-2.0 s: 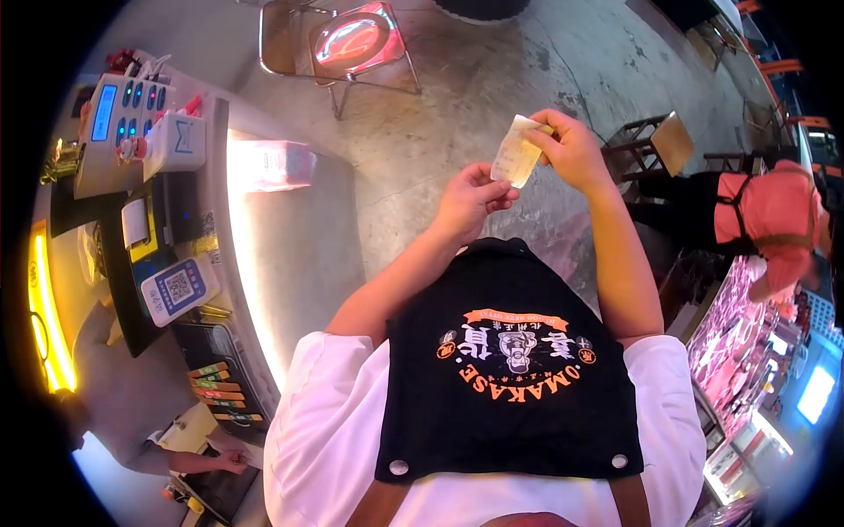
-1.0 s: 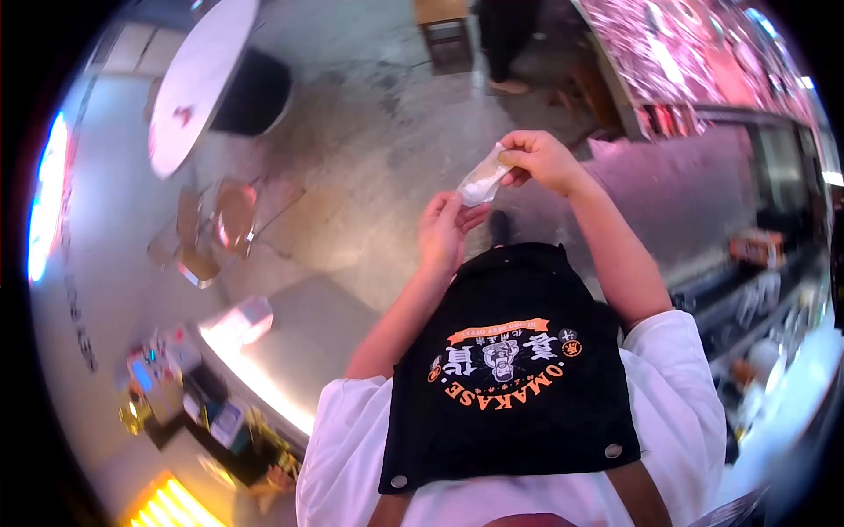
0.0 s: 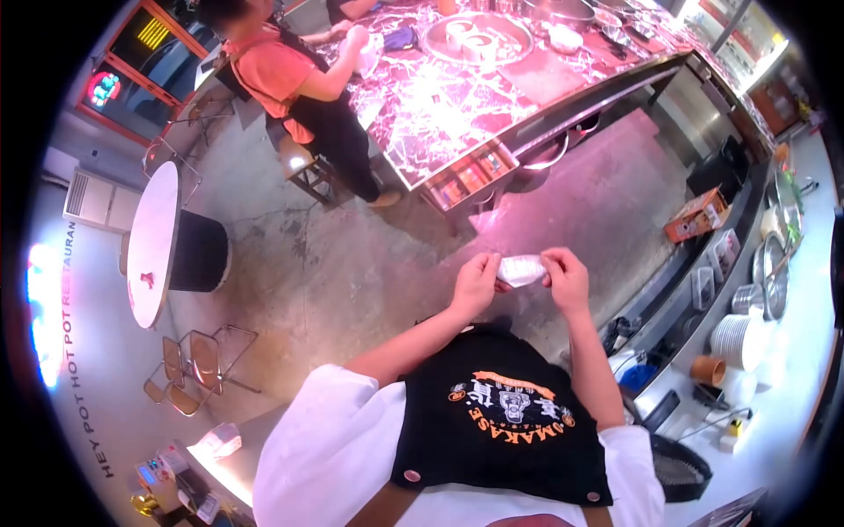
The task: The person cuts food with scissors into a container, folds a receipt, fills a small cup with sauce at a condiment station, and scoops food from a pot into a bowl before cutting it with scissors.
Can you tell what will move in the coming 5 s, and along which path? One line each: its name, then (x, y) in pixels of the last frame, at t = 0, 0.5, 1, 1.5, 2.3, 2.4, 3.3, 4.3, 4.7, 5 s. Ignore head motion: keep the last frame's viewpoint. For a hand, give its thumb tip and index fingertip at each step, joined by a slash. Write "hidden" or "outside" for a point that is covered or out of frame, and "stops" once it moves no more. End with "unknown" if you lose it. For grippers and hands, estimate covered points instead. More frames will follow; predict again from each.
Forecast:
small white paper receipt: (521, 270) (575, 214) (535, 113) (487, 101) (472, 105) (469, 103) (463, 94) (465, 87) stops
orange cup: hidden outside outside outside outside outside (446, 59) stops
left hand: (498, 256)/(504, 267) (561, 202)/(568, 202) (523, 109)/(523, 114) (484, 102)/(490, 106) (476, 107)/(481, 107) (473, 105)/(477, 105) (473, 96)/(471, 101) (488, 95)/(479, 89) stops
right hand: (544, 259)/(542, 258) (598, 215)/(592, 213) (551, 101)/(544, 101) (494, 49)/(489, 53) (446, 2)/outside outside (474, 57)/(464, 59) (530, 84)/(526, 82) stops

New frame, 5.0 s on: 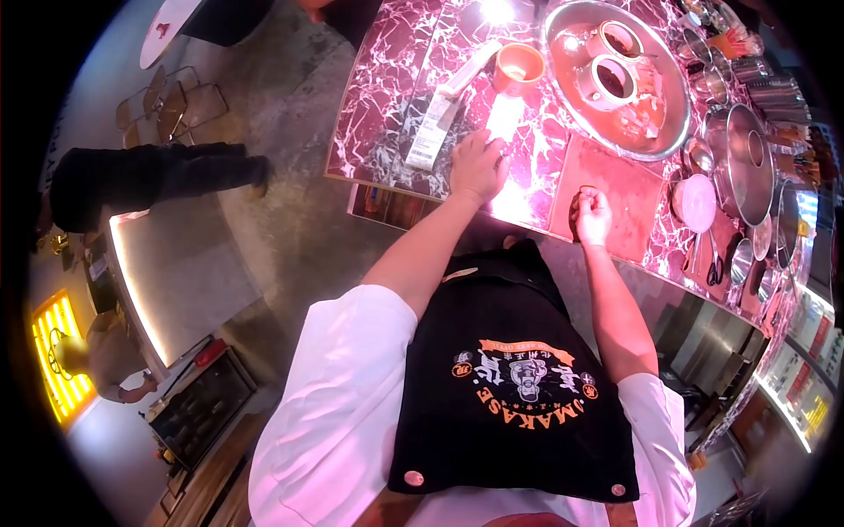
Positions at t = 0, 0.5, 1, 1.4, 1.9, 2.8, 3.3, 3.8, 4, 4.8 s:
left hand: (504, 162)/(501, 142) (504, 162)/(501, 142) (504, 162)/(500, 141) (505, 162)/(500, 141) (504, 161)/(500, 142) (507, 162)/(503, 143) (508, 165)/(504, 145) (429, 319)/(421, 331) (415, 362)/(413, 374) (286, 294)/(290, 303)
right hand: (582, 193)/(581, 189) (583, 193)/(582, 189) (582, 192)/(580, 188) (582, 190)/(580, 188) (583, 201)/(576, 208) (582, 205)/(580, 209) (581, 207)/(582, 210) (577, 212)/(578, 207) (578, 209)/(579, 208) (308, 240)/(313, 231)

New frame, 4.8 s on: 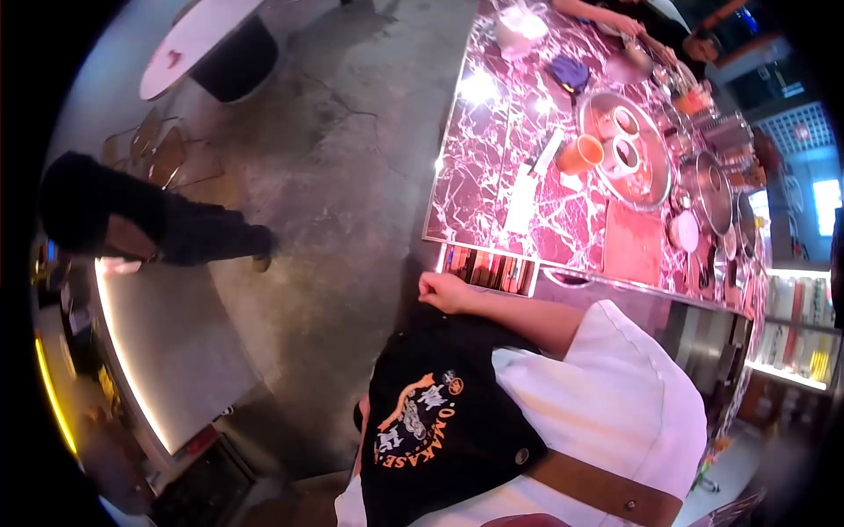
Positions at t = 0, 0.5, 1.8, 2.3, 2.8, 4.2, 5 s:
left hand: (347, 368)/(353, 376) (285, 274)/(288, 281) (338, 27)/(336, 31) outside outside (663, 16)/(661, 18) (727, 80)/(725, 79)
right hand: (421, 300)/(427, 291) (533, 190)/(534, 192) (431, 83)/(434, 89) outside outside outside (702, 85)/(699, 86)

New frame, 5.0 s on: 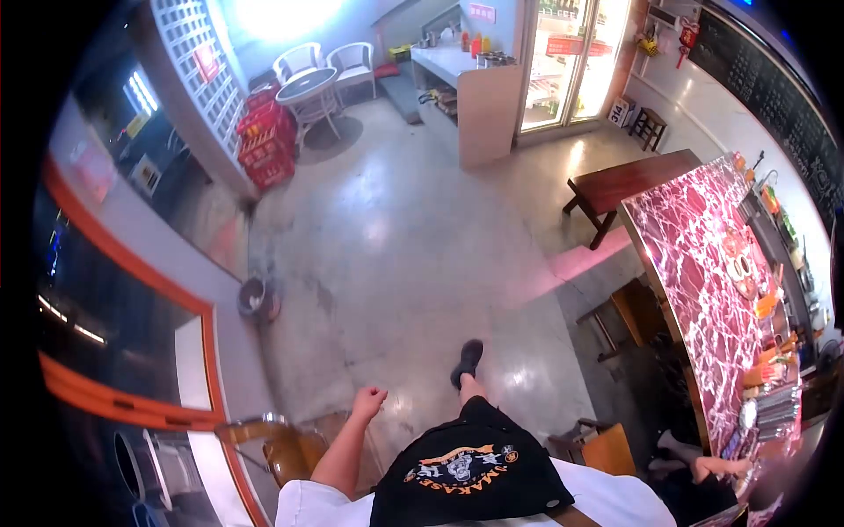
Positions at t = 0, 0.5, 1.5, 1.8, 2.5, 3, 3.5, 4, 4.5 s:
small clear plastic sauce cup: hidden hidden hidden hidden hidden (444, 36) (434, 48) (420, 50) (426, 47)
yellow squeeze bottle: (476, 46) (476, 46) (476, 46) (476, 46) (476, 46) (476, 46) (476, 46) (484, 43) (455, 44)
left hand: (386, 393)/(383, 400) (379, 295)/(381, 302) (422, 57)/(420, 59) (440, 34)/(439, 33) (448, 32)/(449, 29) (442, 39)/(444, 36) (435, 45)/(437, 48) (421, 46)/(423, 50) (428, 44)/(430, 48)
right hand: (552, 465)/(554, 465) (483, 188)/(484, 190) (462, 108)/(462, 112) (443, 71)/(446, 73) (437, 54)/(440, 56) (445, 34)/(451, 37) (462, 45)/(470, 46) (480, 45)/(491, 44) (452, 45)/(462, 44)

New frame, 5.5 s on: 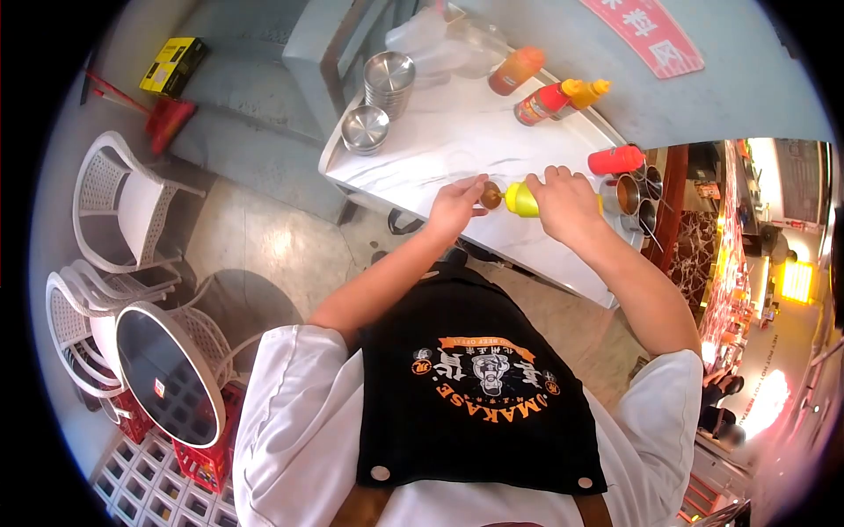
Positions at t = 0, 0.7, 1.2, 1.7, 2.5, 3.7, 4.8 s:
small clear plastic sauce cup: (488, 195) (520, 196) (542, 195) (553, 223) (581, 320) (654, 405) (662, 444)
yellow squeeze bottle: (543, 200) (562, 214) (591, 125) (591, 126) (591, 126) hidden hidden
left hand: (481, 184)/(487, 178) (511, 186)/(514, 180) (536, 186)/(531, 180) (548, 207)/(544, 197) (592, 315)/(590, 300) (662, 404)/(654, 401) (666, 445)/(662, 442)
right hand: (550, 203)/(542, 185) (564, 236)/(571, 198) (584, 131)/(603, 122) (540, 242)/(558, 207) (583, 330)/(587, 313) (653, 410)/(652, 404) (661, 447)/(661, 444)

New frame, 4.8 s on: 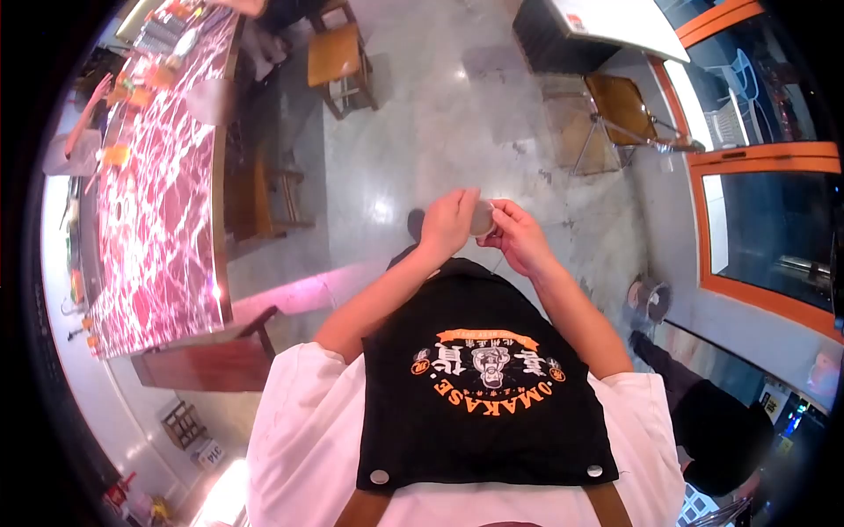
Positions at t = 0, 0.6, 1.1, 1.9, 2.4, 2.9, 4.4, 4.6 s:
small clear plastic sauce cup: (481, 217) outside outside outside outside outside outside outside
left hand: (473, 191)/(470, 203) outside outside outside outside outside outside outside
right hand: (494, 213)/(482, 212) outside outside outside outside outside outside outside

